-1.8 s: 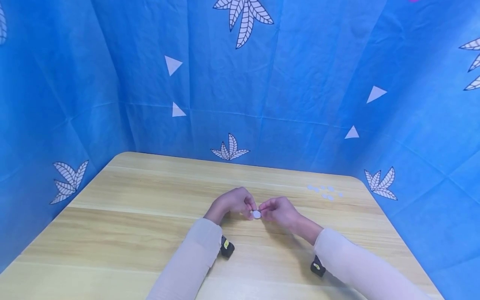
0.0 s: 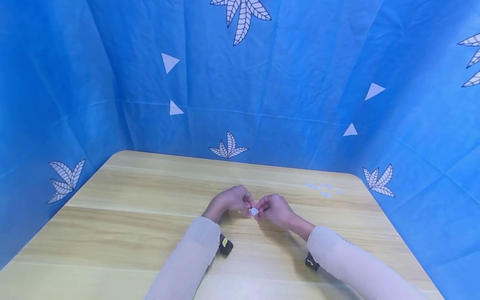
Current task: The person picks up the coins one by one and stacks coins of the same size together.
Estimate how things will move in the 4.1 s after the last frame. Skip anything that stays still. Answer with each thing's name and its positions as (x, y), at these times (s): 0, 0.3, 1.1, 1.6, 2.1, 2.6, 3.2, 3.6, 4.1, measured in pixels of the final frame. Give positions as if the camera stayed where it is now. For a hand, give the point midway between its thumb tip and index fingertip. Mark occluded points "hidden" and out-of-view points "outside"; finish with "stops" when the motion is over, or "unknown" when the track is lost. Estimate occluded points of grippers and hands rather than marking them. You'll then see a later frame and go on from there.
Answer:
right hand: (254, 215) (253, 215) (257, 214) (273, 205) (291, 195) (305, 190) (320, 189) (327, 187) (329, 186)

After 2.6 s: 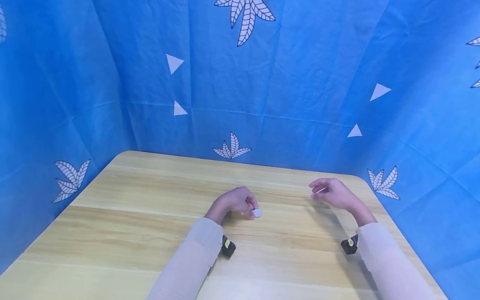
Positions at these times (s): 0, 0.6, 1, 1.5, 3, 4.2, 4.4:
right hand: (309, 192) (323, 191) (331, 189) (333, 188) (332, 190) (336, 179) (336, 180)

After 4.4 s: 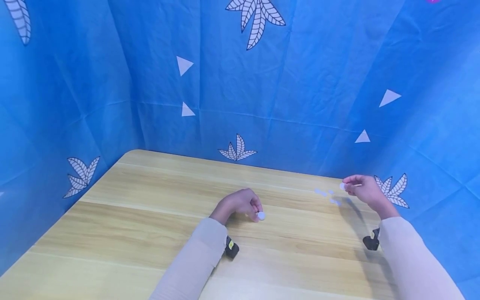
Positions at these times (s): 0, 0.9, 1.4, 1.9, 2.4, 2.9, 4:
large silver coin: (343, 186) (326, 199) (313, 207) (302, 215) (288, 217) (276, 213) (265, 215)
right hand: (342, 185) (326, 198) (312, 205) (299, 214) (285, 216) (273, 211) (264, 214)

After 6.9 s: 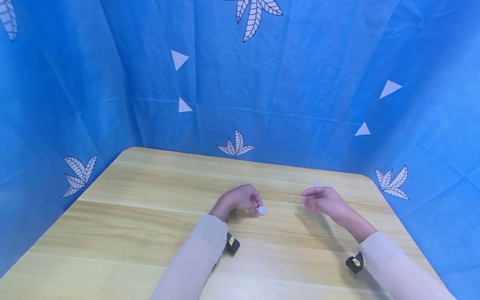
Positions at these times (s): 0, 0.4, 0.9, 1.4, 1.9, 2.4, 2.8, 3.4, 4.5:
small silver coin: (338, 196) (338, 196) (338, 196) (338, 196) (338, 196) (337, 196) (339, 198) (336, 204) (313, 214)
right hand: (301, 199) (323, 196) (338, 190) (343, 189) (339, 194) (337, 196) (338, 200) (334, 206) (312, 215)

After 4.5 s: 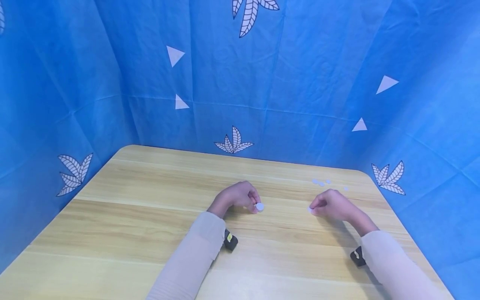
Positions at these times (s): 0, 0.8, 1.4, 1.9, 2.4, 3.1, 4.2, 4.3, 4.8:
small silver coin: (311, 210) (297, 211) (289, 211) (284, 211) (280, 211) stops
left hand: (255, 209) (255, 209) (254, 209) (254, 209) (254, 209) (255, 208) (271, 206) (272, 208) (275, 211)
right hand: (309, 211) (295, 213) (287, 213) (281, 213) (278, 212) (278, 212) (280, 212) (282, 212) (284, 213)

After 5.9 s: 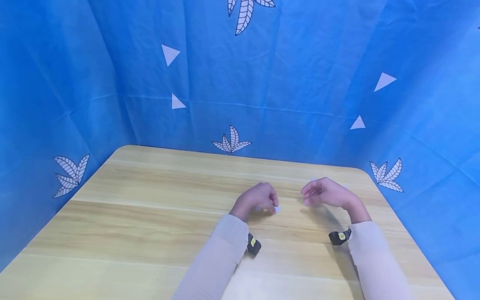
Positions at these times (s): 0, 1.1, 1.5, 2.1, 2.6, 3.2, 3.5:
small silver coin: (327, 180) (327, 180) (321, 182) (320, 182) (318, 182) stops
right hand: (302, 198) (322, 181) (320, 182) (318, 184) (318, 184) (320, 180) (317, 178)

